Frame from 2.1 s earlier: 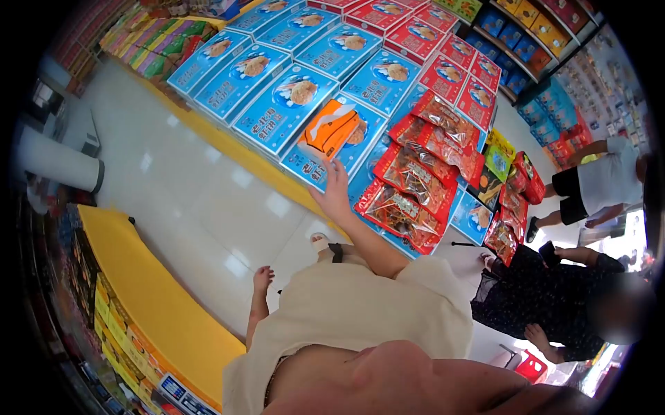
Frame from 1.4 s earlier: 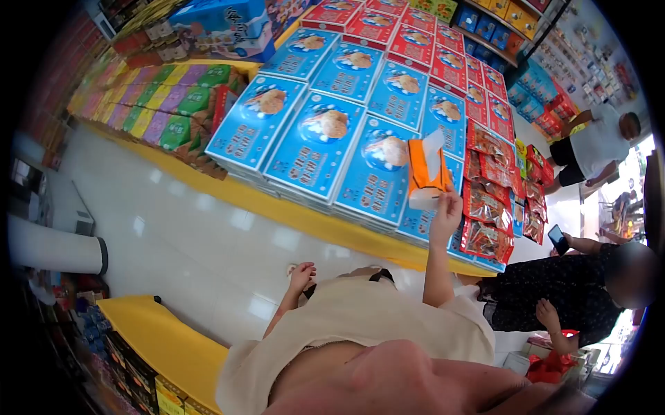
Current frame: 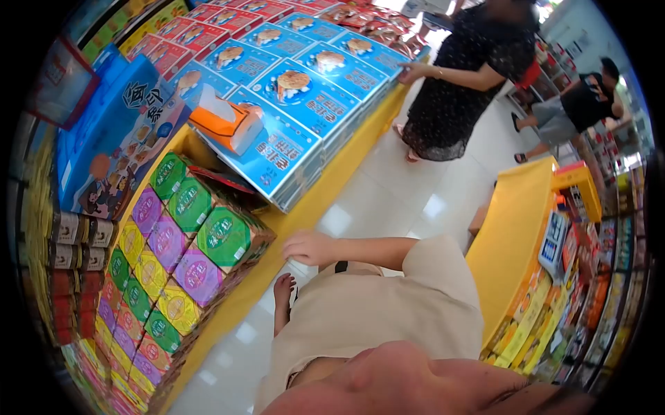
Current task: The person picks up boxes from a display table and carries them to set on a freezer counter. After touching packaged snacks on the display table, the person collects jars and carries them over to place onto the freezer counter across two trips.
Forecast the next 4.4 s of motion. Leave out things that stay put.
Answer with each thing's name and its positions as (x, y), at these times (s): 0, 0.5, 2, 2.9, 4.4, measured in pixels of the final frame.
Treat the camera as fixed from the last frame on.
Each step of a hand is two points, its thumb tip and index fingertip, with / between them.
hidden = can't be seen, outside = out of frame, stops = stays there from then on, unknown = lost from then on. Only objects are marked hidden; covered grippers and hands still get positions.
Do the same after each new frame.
left hand: (289, 277)/(290, 274) (279, 339)/(279, 339) (321, 327)/(320, 328) (322, 317)/(317, 323) (314, 322)/(314, 324)
right hand: (294, 255)/(285, 258) (341, 318)/(339, 311) (374, 302)/(374, 302) (375, 306)/(376, 305) (387, 308)/(385, 306)

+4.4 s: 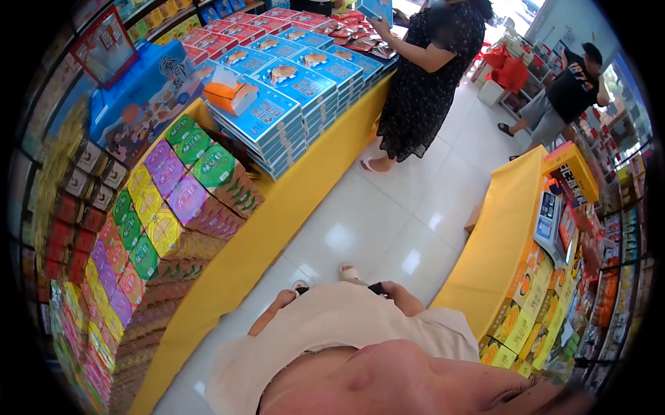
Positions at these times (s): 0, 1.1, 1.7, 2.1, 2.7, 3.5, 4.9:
left hand: (295, 294)/(296, 298) (296, 293)/(296, 296) (301, 290)/(301, 291) (306, 293)/(304, 291) (310, 287)/(303, 292) (301, 292)/(300, 296) (301, 289)/(301, 295)

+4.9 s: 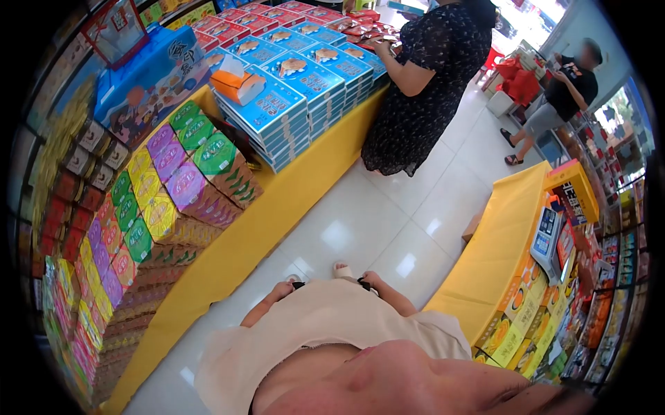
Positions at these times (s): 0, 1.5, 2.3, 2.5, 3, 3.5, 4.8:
left hand: (293, 284)/(292, 290) (290, 288)/(291, 291) (292, 292)/(294, 298) (305, 297)/(304, 300) (313, 305)/(313, 306) (320, 325)/(321, 327) (325, 265)/(323, 263)
right hand: (357, 282)/(362, 279) (362, 270)/(359, 272) (359, 282)/(361, 282) (364, 279)/(368, 278) (367, 277)/(369, 278) (372, 283)/(374, 284) (361, 219)/(362, 221)

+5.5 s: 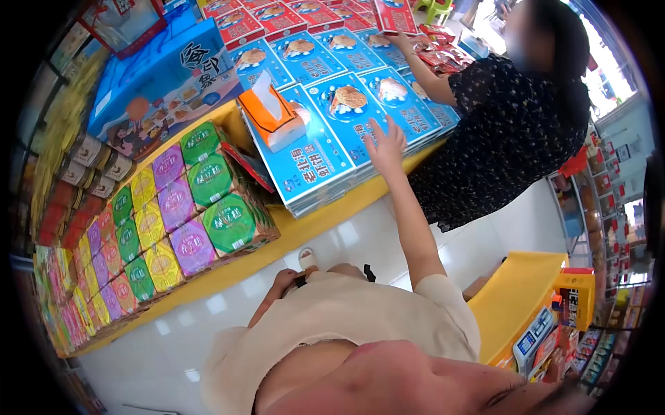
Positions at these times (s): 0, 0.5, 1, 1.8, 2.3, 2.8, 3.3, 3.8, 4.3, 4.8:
red shrimp cracker box: (395, 15) (395, 15) (395, 15) (395, 15) (395, 15) (395, 15) (395, 15) (459, 101) (450, 99) (418, 90)
blue shrimp cracker box: hidden (443, 30) (443, 30) (443, 30) (443, 30) (443, 30) (443, 30) (443, 30) (520, 69) (511, 69)
left hand: (294, 276)/(296, 276) (315, 224)/(320, 221) (328, 168)/(326, 158) (328, 171)/(328, 162) (324, 178)/(326, 173) (326, 140)/(332, 134) (407, 70)/(397, 78) (441, 103)/(439, 112) (433, 101)/(430, 101) (405, 82)/(398, 80)
right hand: (368, 138)/(374, 121) (361, 145)/(366, 133) (363, 137)/(362, 133) (364, 137)/(363, 135) (365, 136)/(364, 136) (395, 125)/(391, 123) (517, 61)/(513, 56) (520, 101)/(517, 100) (524, 89)/(509, 95) (514, 77)/(504, 75)

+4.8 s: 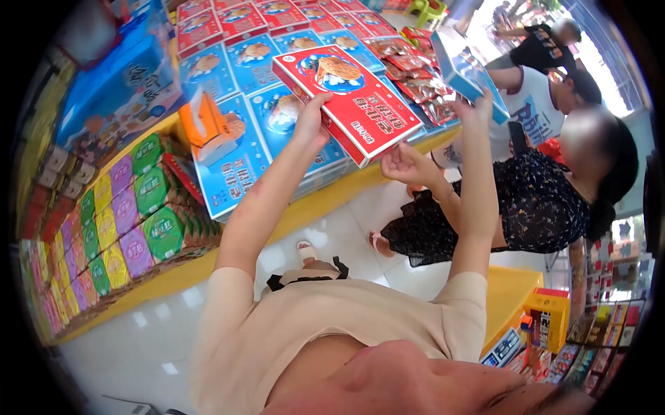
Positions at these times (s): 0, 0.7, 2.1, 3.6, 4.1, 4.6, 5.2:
red shrimp cracker box: (348, 102) (111, 381) hidden hidden hidden hidden hidden
blue shrimp cracker box: (469, 75) (91, 267) (87, 382) hidden hidden hidden hidden
left hand: (330, 93)/(329, 90) (97, 377)/(92, 353) unknown
right hand: (484, 85)/(474, 82) (104, 348)/(98, 320) (79, 386)/(75, 376) (84, 357)/(85, 357) unknown

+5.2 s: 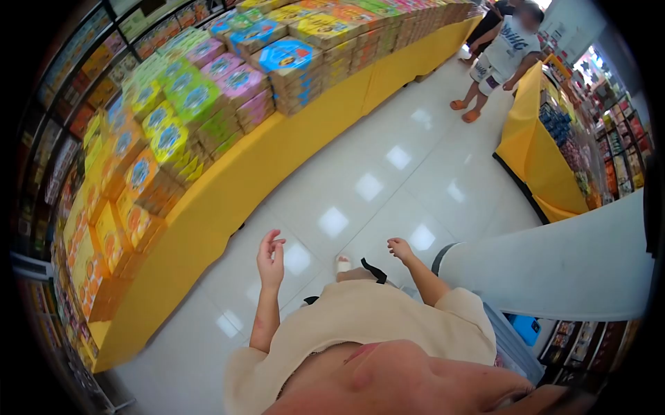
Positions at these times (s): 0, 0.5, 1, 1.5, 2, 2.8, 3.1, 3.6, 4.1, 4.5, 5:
left hand: (278, 244)/(274, 230) (336, 97)/(338, 91) outside outside outside outside outside outside outside stops
right hand: (388, 241)/(386, 241) (397, 156)/(394, 155) (410, 5)/outside outside outside outside outside outside stops

